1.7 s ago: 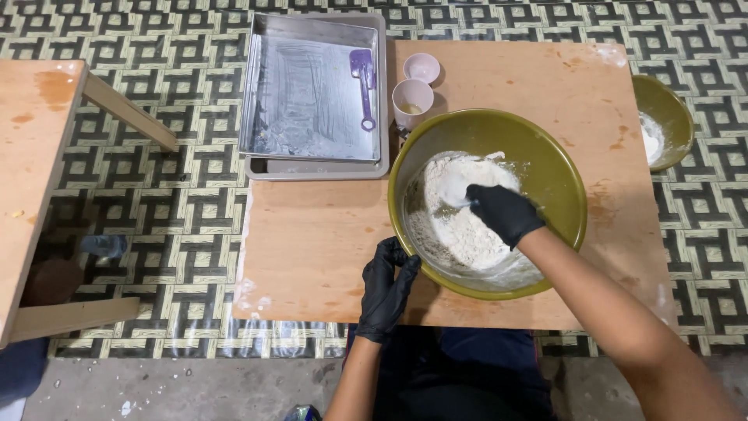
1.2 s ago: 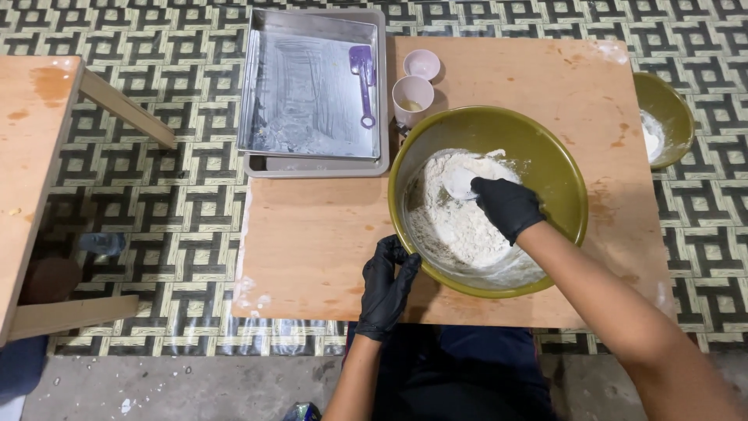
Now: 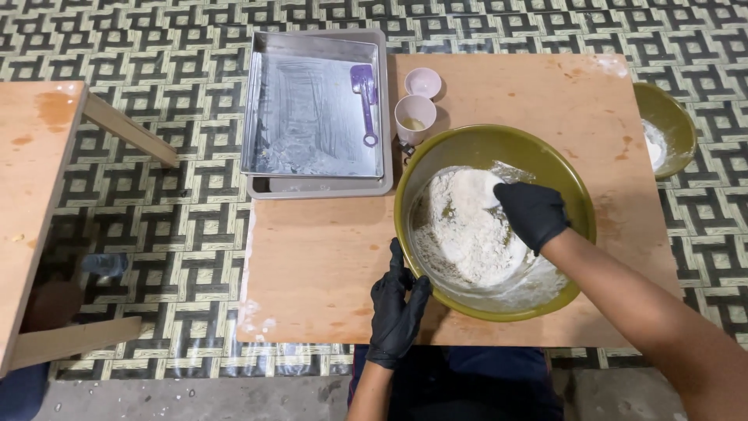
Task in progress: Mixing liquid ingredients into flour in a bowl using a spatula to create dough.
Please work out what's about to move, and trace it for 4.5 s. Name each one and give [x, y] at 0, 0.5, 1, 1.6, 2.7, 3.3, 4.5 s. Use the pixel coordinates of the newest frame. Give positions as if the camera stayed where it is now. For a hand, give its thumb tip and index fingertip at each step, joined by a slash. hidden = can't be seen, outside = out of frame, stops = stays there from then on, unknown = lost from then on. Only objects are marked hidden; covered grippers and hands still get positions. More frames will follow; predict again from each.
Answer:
large olive-green mixing bowl: [494, 222] [503, 234] [506, 235] [509, 233] [511, 233] [505, 226] [505, 227]
white paddle spatula with blue handle: [489, 196] [491, 225] [538, 234] [461, 256] [500, 266] [479, 244] [451, 239]
left hand: [423, 279]/[393, 241] [430, 278]/[417, 261] [427, 278]/[414, 252] [433, 272]/[420, 257] [433, 271]/[423, 262] stops
right hand: [522, 204]/[510, 208] [519, 231]/[500, 227] [538, 239]/[549, 226] [468, 264]/[466, 256] [519, 274]/[507, 256] [494, 253]/[485, 241] [459, 250]/[458, 235]

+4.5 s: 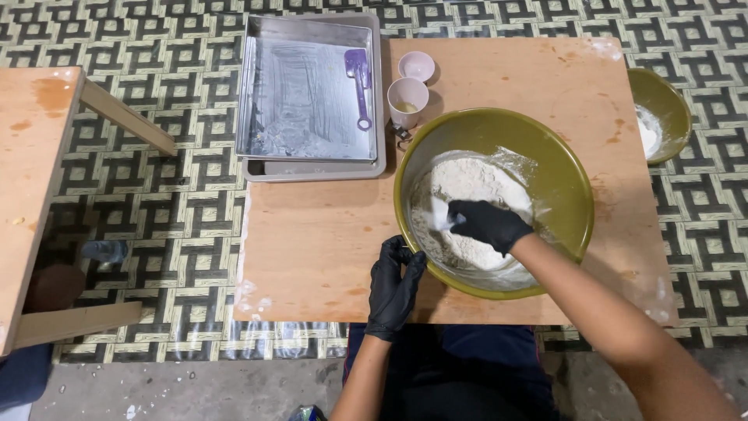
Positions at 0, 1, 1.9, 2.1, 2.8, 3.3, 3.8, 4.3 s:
white paddle spatula with blue handle: [443, 219] [488, 220] [541, 194] [558, 190] stops
tall pink cup: [407, 101] [407, 95] [404, 83] [437, 135] [460, 208] [479, 207] [486, 212] [442, 196]
left hand: [424, 250]/[412, 242] [420, 122]/[375, 69] [416, 111]/[375, 57] [443, 163]/[406, 88] [445, 224]/[461, 183] [456, 220]/[486, 194] [455, 230]/[487, 204] [421, 228]/[452, 202]
right hand: [450, 229]/[450, 215] [503, 241]/[500, 227] [545, 226]/[552, 207] [551, 215]/[567, 201] [546, 220]/[567, 202] [553, 220]/[572, 201] stops

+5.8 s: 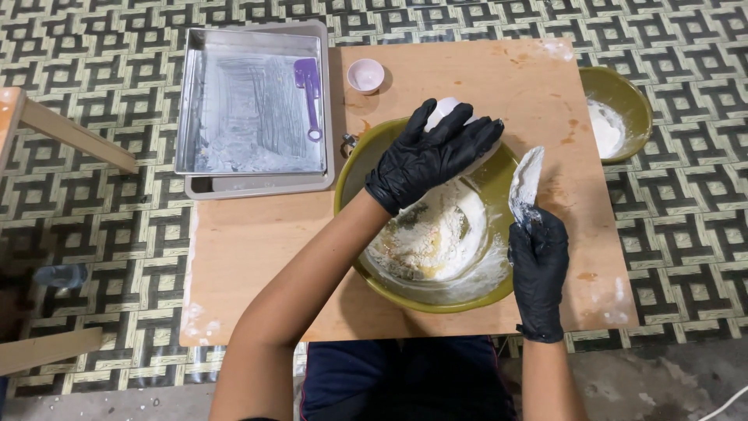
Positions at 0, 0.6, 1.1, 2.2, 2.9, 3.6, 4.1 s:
white paddle spatula with blue handle: [525, 193] [523, 194] [524, 194] [525, 194] [529, 203] [523, 200] [483, 191]
tall pink cup: [458, 129] [402, 115] [447, 127] [426, 141] [364, 91] [359, 107] [359, 107]
left hand: [444, 168]/[478, 133] [408, 165]/[439, 125] [443, 175]/[477, 132] [434, 174]/[402, 97] [379, 110]/[340, 68] [373, 128]/[331, 83] [331, 230]/[302, 195]
right hand: [514, 230]/[534, 213] [514, 232]/[532, 213] [513, 232]/[534, 212] [515, 232]/[534, 215] [521, 241]/[537, 223] [514, 236]/[532, 217] [485, 219]/[496, 201]

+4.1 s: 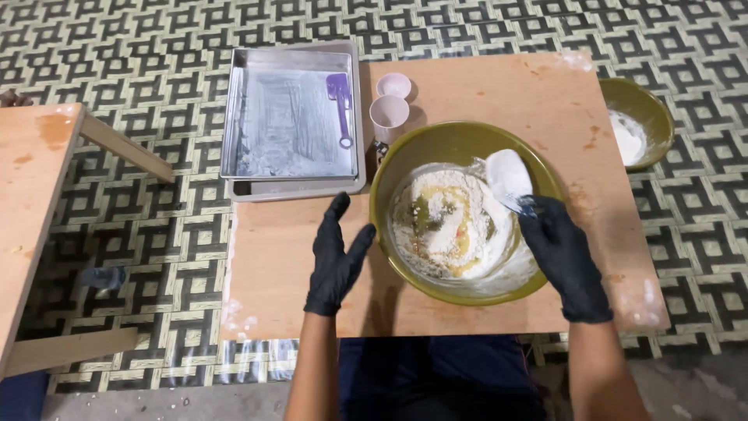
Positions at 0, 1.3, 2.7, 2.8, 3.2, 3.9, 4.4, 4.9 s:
white paddle spatula with blue handle: [514, 189] [441, 223] [507, 210] [509, 236] [438, 237] [434, 229] [440, 218] [425, 228]
left hand: [372, 224]/[343, 193] [401, 247]/[374, 222] [393, 252]/[380, 235] [394, 253]/[382, 236] [401, 250]/[385, 237] [401, 252]/[383, 237] [399, 252]/[382, 236] [393, 252]/[383, 235]
right hand: [517, 216]/[526, 199] [466, 236]/[452, 212] [521, 211]/[511, 196] [527, 239]/[512, 226] [455, 232]/[450, 231] [446, 240]/[442, 231] [446, 230]/[449, 220] [434, 240]/[436, 237]

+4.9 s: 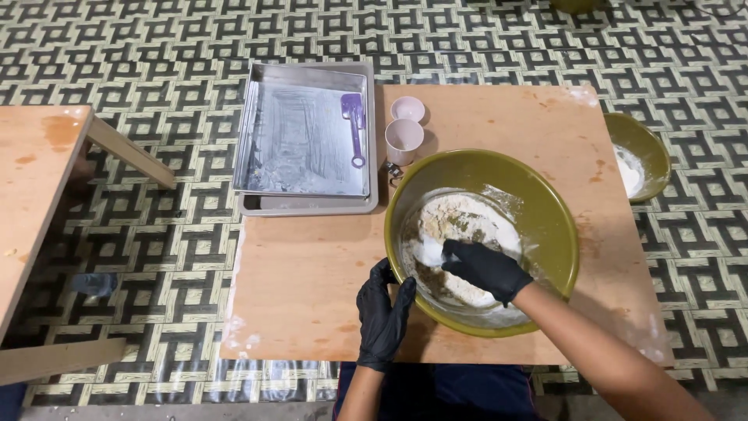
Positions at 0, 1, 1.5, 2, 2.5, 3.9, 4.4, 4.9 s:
white paddle spatula with blue handle: [436, 254] [439, 288] [463, 227] [445, 252] [468, 279] [469, 224] [465, 240] [461, 252]
right hand: [444, 266]/[446, 263] [448, 286]/[453, 292] [476, 230]/[471, 225] [455, 259]/[451, 243] [482, 283]/[472, 267] [483, 226]/[478, 222] [478, 245]/[478, 239] [475, 250]/[474, 248]

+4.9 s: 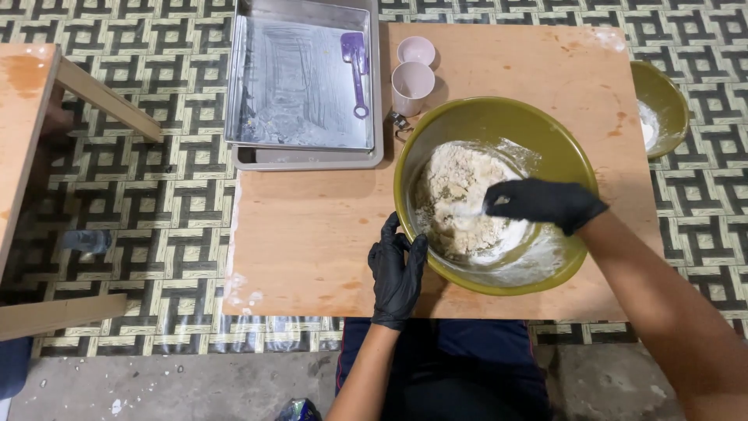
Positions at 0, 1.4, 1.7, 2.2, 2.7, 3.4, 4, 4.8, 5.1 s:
white paddle spatula with blue handle: [471, 210] [483, 206] [529, 228] [466, 198] [453, 230] [482, 196] [458, 233] [468, 216] [453, 230]
right hand: [487, 208]/[484, 207] [525, 204]/[501, 202] [549, 236]/[533, 225] [482, 201]/[476, 198] [466, 230]/[465, 227] [495, 202]/[495, 196] [476, 243]/[468, 238] [484, 221]/[480, 218] [467, 235]/[463, 233]

